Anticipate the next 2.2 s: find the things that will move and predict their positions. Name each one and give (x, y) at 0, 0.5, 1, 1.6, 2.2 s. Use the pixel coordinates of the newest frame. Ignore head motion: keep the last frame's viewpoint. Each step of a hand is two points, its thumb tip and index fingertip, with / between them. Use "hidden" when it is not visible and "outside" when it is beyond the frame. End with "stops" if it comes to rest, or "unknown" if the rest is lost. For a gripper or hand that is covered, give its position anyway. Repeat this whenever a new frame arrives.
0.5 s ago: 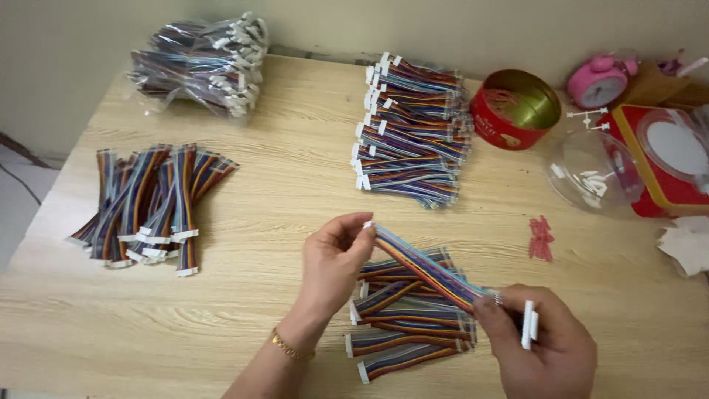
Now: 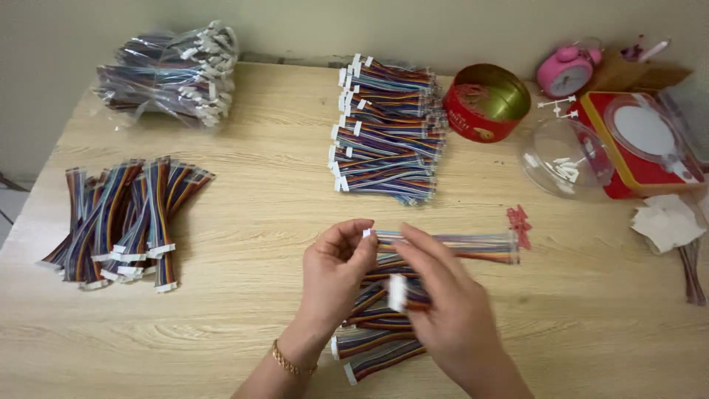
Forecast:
small bunch of rainbow ribbon cables: (412, 294) (407, 273) (404, 274) (403, 280) (416, 267)
left hand: (372, 238)/(374, 228) (377, 255)/(372, 232) (369, 255)/(374, 238) (376, 263)/(375, 234) (373, 258)/(375, 243)
right hand: (406, 292)/(404, 240) (397, 282)/(382, 240) (409, 282)/(381, 238) (398, 290)/(382, 248) (401, 271)/(415, 270)

